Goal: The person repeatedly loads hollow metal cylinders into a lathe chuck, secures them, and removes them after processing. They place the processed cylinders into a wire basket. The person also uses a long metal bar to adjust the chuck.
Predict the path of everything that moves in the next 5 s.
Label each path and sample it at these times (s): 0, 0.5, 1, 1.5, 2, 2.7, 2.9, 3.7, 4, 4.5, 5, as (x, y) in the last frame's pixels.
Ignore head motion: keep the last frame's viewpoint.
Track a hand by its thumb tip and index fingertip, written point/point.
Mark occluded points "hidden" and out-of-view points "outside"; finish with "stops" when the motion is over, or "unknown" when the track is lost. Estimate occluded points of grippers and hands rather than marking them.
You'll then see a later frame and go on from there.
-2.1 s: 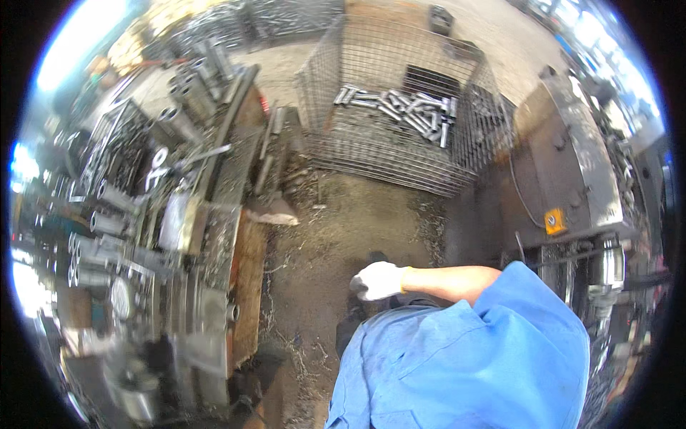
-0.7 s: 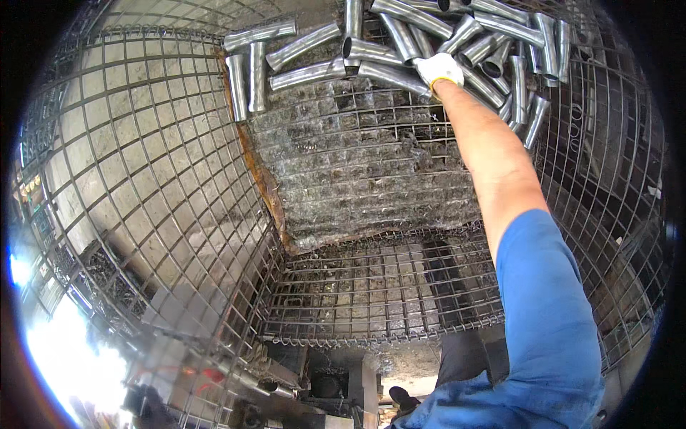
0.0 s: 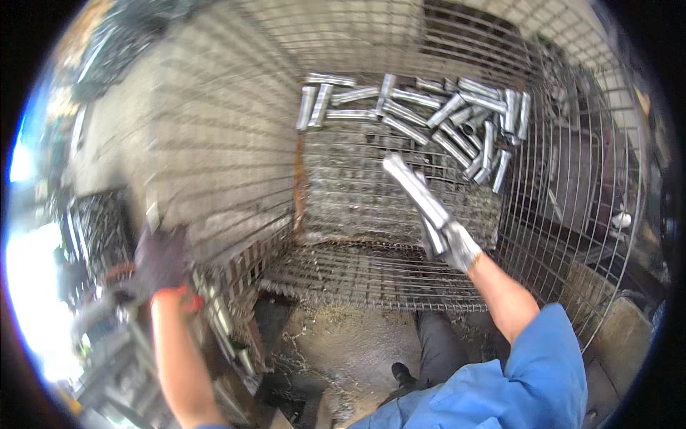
hollow steel tube: (433, 234) outside outside outside stops
hollow steel tube: (418, 193) outside outside outside stops
left hand: (181, 228)/(161, 218) outside outside outside outside outside outside outside outside outside outside
right hand: (438, 217)/(424, 223) outside outside outside outside (200, 428)/(197, 424) outside outside outside outside outside

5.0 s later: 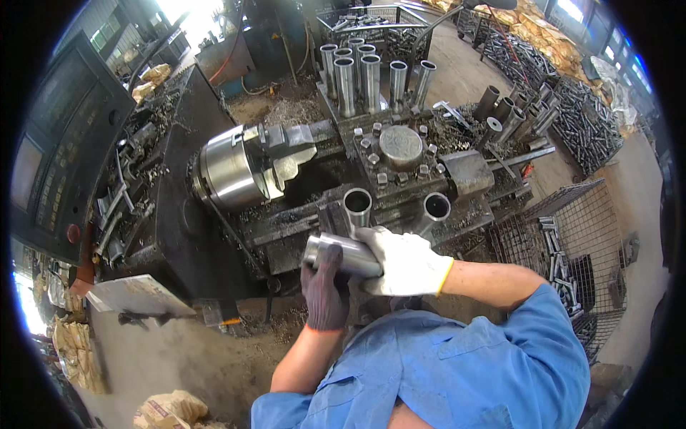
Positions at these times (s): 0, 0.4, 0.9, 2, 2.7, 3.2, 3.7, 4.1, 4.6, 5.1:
hollow steel tube: (431, 214) (431, 214) (403, 239) (313, 249) (328, 141) (320, 140) stops
hollow steel tube: (343, 255) (376, 263) (444, 224) (424, 227) stops
steel half sleeve: (352, 263) (340, 287) hidden (327, 260) (333, 149) hidden hidden hidden hidden hidden
steel half sleeve: (355, 249) (343, 254) (343, 254) (331, 250) (330, 140) hidden hidden hidden hidden hidden
left hand: (337, 256)/(315, 239) (318, 272)/(332, 262) (420, 257)/(388, 223) (270, 267)/(291, 241) (268, 317)/(273, 307) (222, 345)/(235, 341) (227, 338)/(236, 339) (157, 288)/(133, 276) (118, 207)/(95, 195) (376, 347)/(363, 344)
right hand: (365, 288)/(361, 231) (391, 295)/(384, 279) (431, 250)/(422, 225) (325, 292)/(332, 266) (352, 153)/(347, 139) (336, 155)/(334, 145) (335, 116)/(313, 113) (386, 93)/(372, 76) (490, 205)/(482, 191) (428, 244)/(415, 221)

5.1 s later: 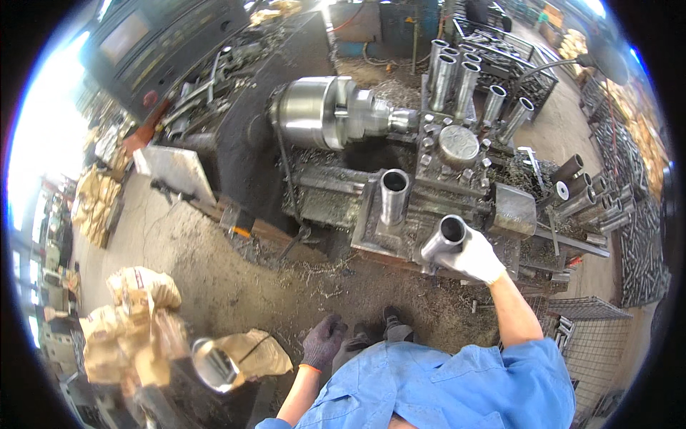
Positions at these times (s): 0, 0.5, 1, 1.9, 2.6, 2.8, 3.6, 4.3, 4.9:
hollow steel tube: (444, 238) (277, 361) outside outside stops
hollow steel tube: hidden hidden outside outside outside outside outside outside (230, 419)
left hand: (345, 327)/(337, 319) (315, 413)/(308, 406) outside outside unknown
right hand: (440, 259)/(441, 232) (292, 359)/(272, 342) outside outside outside outside outside outside (236, 400)/(237, 395)

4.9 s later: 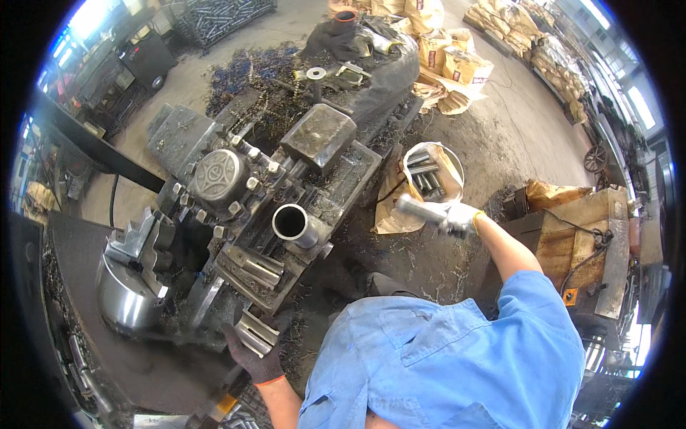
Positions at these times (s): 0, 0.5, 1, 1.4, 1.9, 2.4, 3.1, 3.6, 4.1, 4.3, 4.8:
hollow steel tube: (299, 227) (292, 231) (240, 344) (156, 333) (157, 193) (169, 209) (168, 209) (168, 209) (168, 209) (168, 209) hidden
steel half sleeve: (256, 334) (282, 314) (243, 330) (189, 312) (176, 184) (186, 206) hidden hidden hidden hidden hidden
steel half sleeve: (254, 266) (254, 266) (257, 263) (190, 291) (169, 176) (182, 197) hidden hidden hidden hidden hidden
left hand: (220, 325)/(240, 302) (251, 304)/(266, 288) (219, 319)/(230, 303) (155, 301)/(143, 290) (238, 350)/(233, 346) (269, 381)/(270, 378) (252, 402)/(251, 401) (159, 375)/(131, 387) (68, 283)/(44, 290) (193, 303)/(152, 289) (475, 378)/(474, 374)
right hand: (441, 227)/(444, 227) (307, 250)/(296, 225) (264, 283)/(259, 261) (213, 332)/(187, 289) (185, 161)/(173, 156) (199, 203)/(185, 192) (206, 172)/(213, 157) (267, 68)/(268, 65) (250, 63)/(239, 60) (212, 176)/(182, 180) (370, 415)/(368, 420)

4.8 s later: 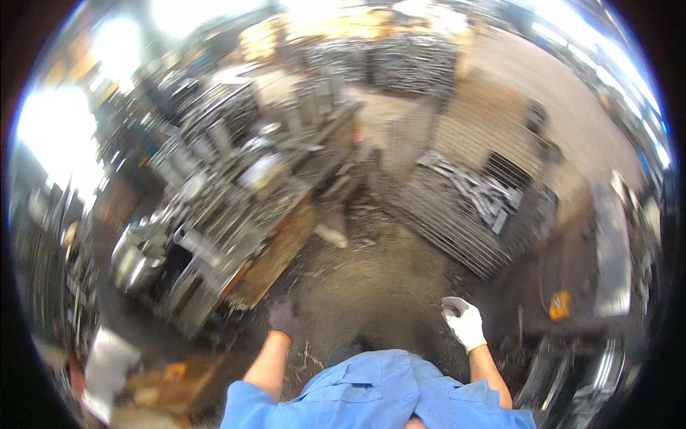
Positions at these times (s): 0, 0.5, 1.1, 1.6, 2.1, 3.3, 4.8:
hollow steel tube: hidden (198, 246) (198, 246) (198, 246) (198, 246) (150, 255) (210, 251)
hollow steel tube: hidden (169, 217) (169, 217) (169, 217) (169, 217) (176, 218) (225, 272)
steel half sleeve: hidden hidden hidden hidden hidden (182, 228) (230, 306)
steel half sleeve: hidden hidden hidden hidden hidden (187, 229) (212, 280)
left hand: (293, 301)/(293, 302) (187, 390)/(185, 394) (186, 402)/(194, 399) (224, 355)/(226, 357) (154, 272)/(128, 256) (168, 249)/(152, 245) (210, 304)/(216, 294)
right hand: (447, 313)/(446, 302) (327, 265)/(322, 259) (224, 172)/(215, 172) (191, 208)/(194, 204) (142, 184)/(143, 184) (194, 224)/(192, 216) (252, 292)/(254, 284)

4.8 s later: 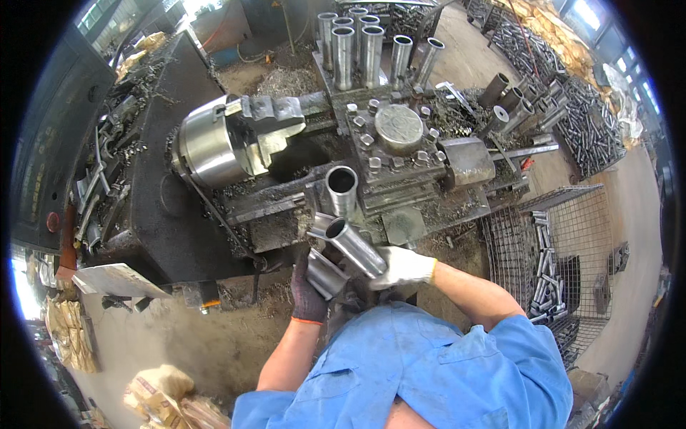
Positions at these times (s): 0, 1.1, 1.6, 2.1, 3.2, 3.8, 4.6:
hollow steel tube: (341, 191) (284, 249) (310, 214) (320, 110) (312, 111) stops
hollow steel tube: (356, 248) (420, 215) (420, 215) (420, 215) (420, 215) (420, 215) (358, 336)
steel half sleeve: (326, 275) (274, 256) (319, 237) (327, 116) hidden hidden hidden
steel half sleeve: (320, 227) (324, 221) (332, 221) (323, 107) hidden hidden hidden
left hand: (301, 256)/(315, 246) (237, 228)/(263, 214) (331, 188)/(333, 182) (293, 228)/(283, 212) (196, 314)/(195, 315) (84, 171)/(59, 172) (358, 379)/(343, 374)
right hand: (367, 285)/(366, 262) (328, 236)/(335, 228) (332, 262)/(328, 206) (353, 111)/(341, 95) (378, 87)/(366, 64) (499, 208)/(499, 196) (353, 309)/(354, 297)

